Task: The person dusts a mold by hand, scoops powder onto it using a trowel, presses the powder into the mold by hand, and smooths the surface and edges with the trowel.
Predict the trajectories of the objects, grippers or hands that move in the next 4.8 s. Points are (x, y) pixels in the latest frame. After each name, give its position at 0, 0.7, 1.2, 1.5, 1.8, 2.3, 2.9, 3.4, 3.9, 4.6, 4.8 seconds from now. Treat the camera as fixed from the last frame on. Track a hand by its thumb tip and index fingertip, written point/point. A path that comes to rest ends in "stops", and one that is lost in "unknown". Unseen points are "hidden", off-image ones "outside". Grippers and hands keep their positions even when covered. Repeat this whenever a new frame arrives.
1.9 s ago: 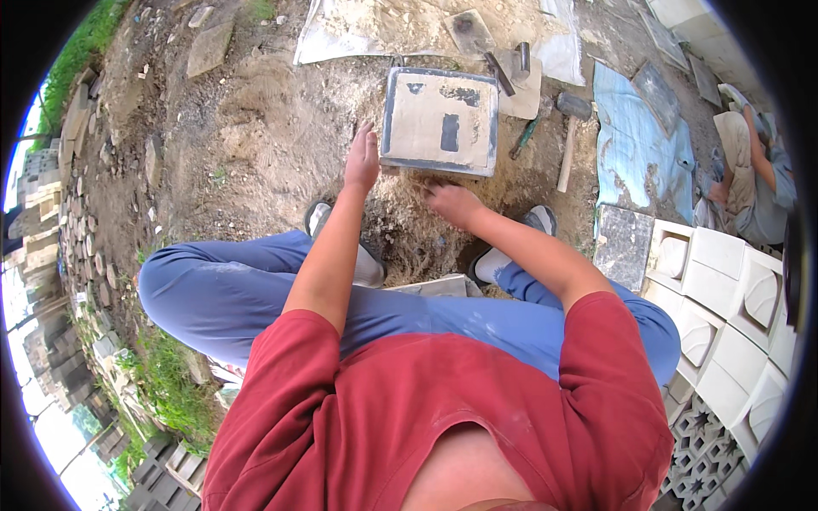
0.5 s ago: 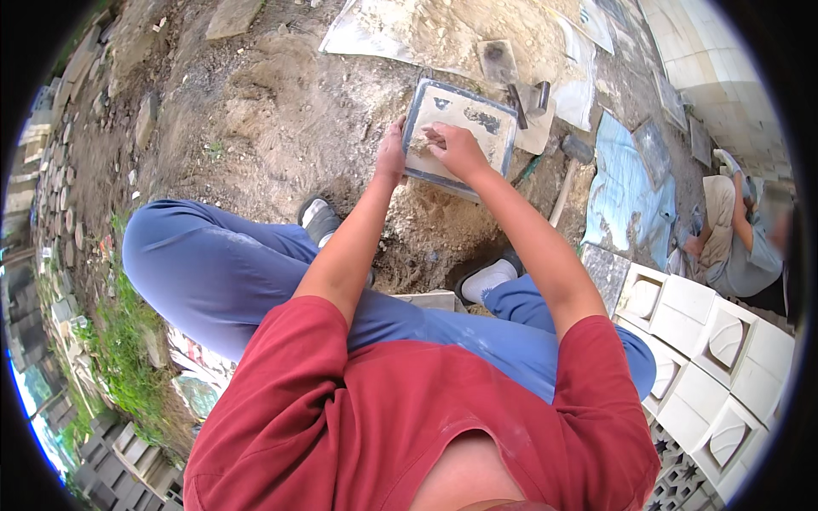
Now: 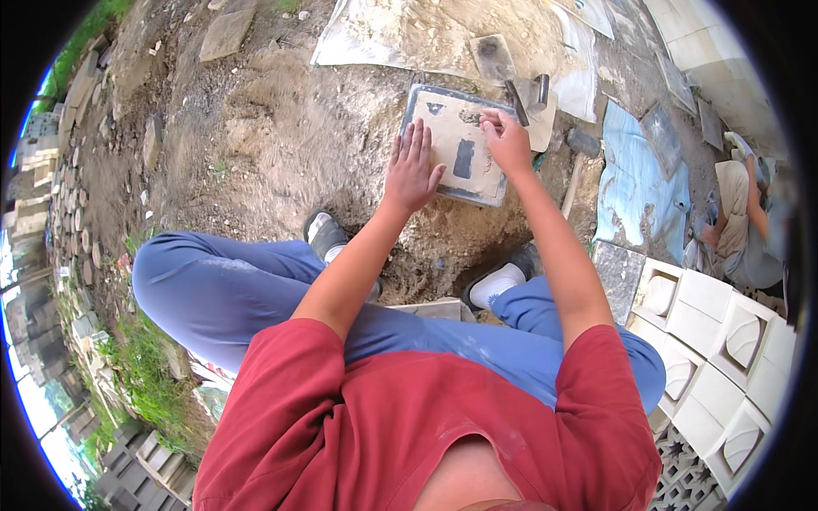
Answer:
left hand: (445, 165)/(427, 127) (410, 166)/(400, 134) (411, 170)/(412, 144) (405, 154)/(407, 147) (407, 154)/(407, 147) (426, 154)/(373, 119) (427, 151)/(372, 120) (438, 157)/(423, 123) (446, 154)/(433, 118) (453, 151)/(452, 118) (462, 137)/(457, 102)
right hand: (485, 122)/(485, 113) (431, 151)/(432, 145) (442, 180)/(440, 174) (439, 211)/(436, 209) (440, 214)/(439, 213) (435, 220)/(438, 216) (491, 156)/(497, 138) (481, 189)/(484, 158) (490, 158)/(502, 133) (516, 162)/(523, 156) (525, 127)/(528, 124)

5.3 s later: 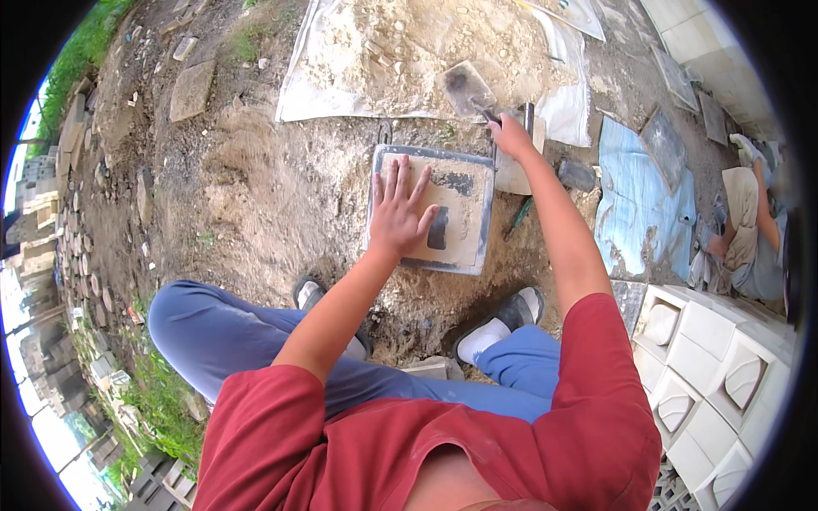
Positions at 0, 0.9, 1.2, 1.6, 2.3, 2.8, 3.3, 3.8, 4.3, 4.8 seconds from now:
square metal trowel with dark handle: (474, 97) (442, 202) (379, 259) (397, 261) (397, 245) (403, 243) (402, 244) (400, 252) (398, 255) (396, 280)
right hand: (487, 122)/(497, 123) (453, 214)/(453, 231) (399, 269)/(409, 280) (397, 274)/(408, 283) (368, 290)/(371, 308) (361, 295)/(364, 320) (379, 277)/(373, 294) (384, 277)/(376, 296) (383, 284)/(377, 301) (386, 309)/(381, 321)

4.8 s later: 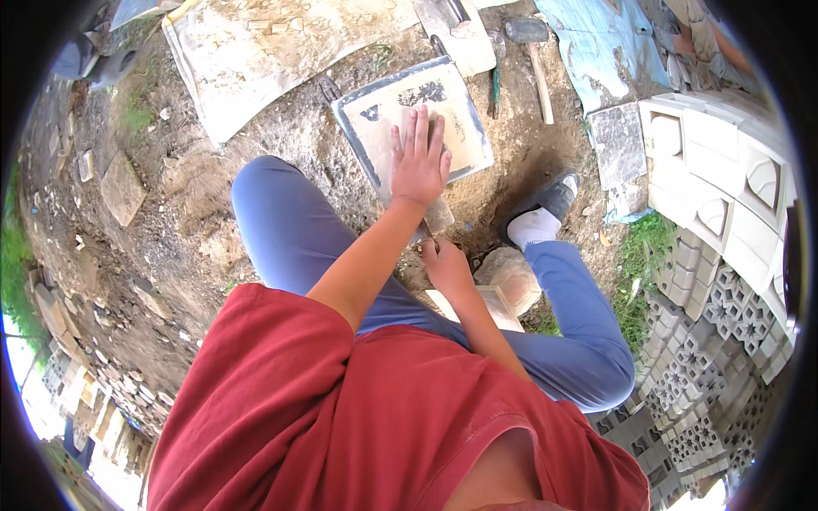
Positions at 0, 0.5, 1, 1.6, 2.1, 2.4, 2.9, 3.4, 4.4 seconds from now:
square metal trowel with dark handle: (428, 215) (426, 187) (391, 172) (397, 183) (408, 194) (412, 208) (419, 214) (454, 229) (394, 166)
left hand: (448, 152)/(440, 118) (438, 95)/(424, 62) (428, 101)/(411, 64) (432, 118)/(416, 79) (437, 132)/(429, 95) unknown
right hand: (427, 240)/(428, 252) (432, 215)/(434, 226) (399, 189)/(400, 204) (402, 202)/(407, 222) (406, 217)/(413, 236) (411, 229)/(415, 246) (416, 236)/(424, 251) (465, 273)/(463, 283) (393, 185)/(400, 205)

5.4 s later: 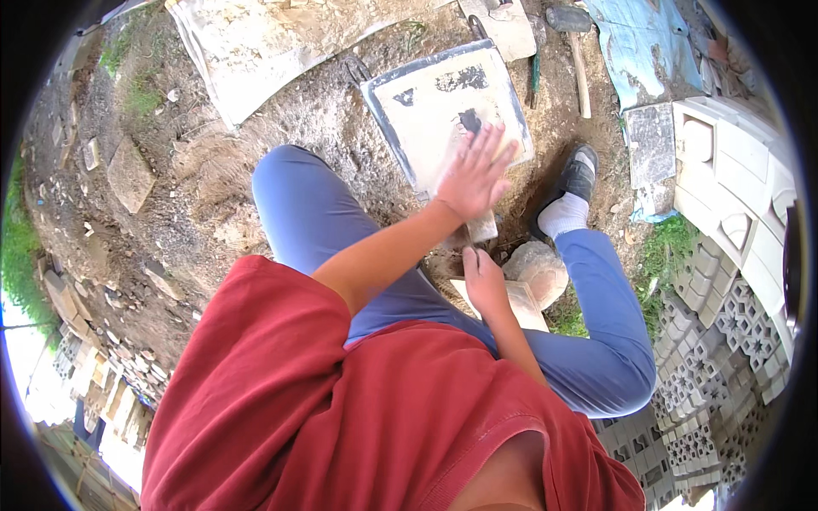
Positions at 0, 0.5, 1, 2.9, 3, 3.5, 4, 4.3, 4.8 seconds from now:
square metal trowel with dark handle: (476, 227) (481, 162) (442, 130) (443, 170) (437, 170) (456, 201) (516, 225) (544, 169) (570, 105)
left hand: (511, 181)/(514, 141) (538, 94)/(536, 56) (490, 72)/(485, 34) (490, 103)/(490, 68) (482, 110)/(489, 76) (498, 151)/(511, 118) (525, 182)/(536, 137) (479, 178)/(470, 137) (511, 178)/(498, 134)
right hand: (468, 249)/(469, 261) (490, 187)/(489, 199) (448, 148)/(450, 165) (449, 188)/(452, 207) (440, 185)/(446, 202) (453, 220)/(454, 232) (516, 254)/(512, 268) (546, 198)/(534, 226) (580, 129)/(569, 161)

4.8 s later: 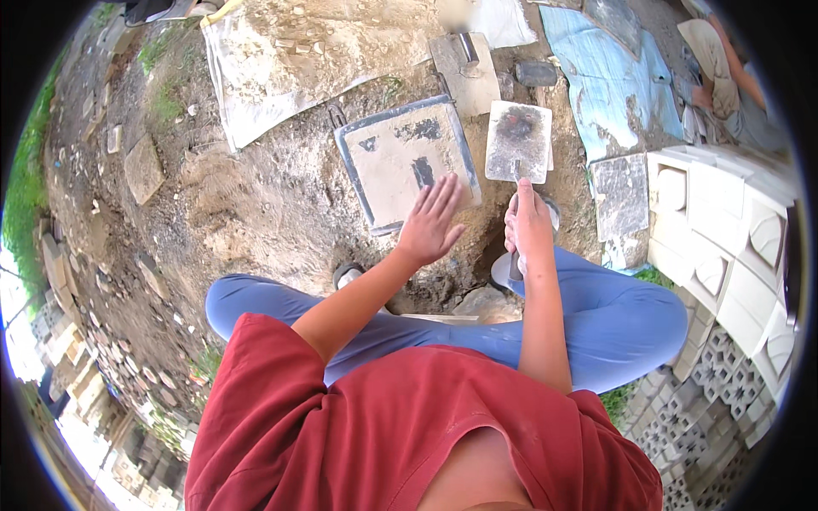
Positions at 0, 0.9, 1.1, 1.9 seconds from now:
square metal trowel with dark handle: (518, 153) (488, 135) (471, 141) (458, 150)
left hand: (465, 224)/(458, 183) (374, 175)/(332, 158) (334, 183)/(299, 184) (338, 193)/(339, 189)
right hand: (526, 176)/(515, 207) (497, 151)/(495, 180) (484, 160)/(482, 189) (471, 169)/(472, 202)

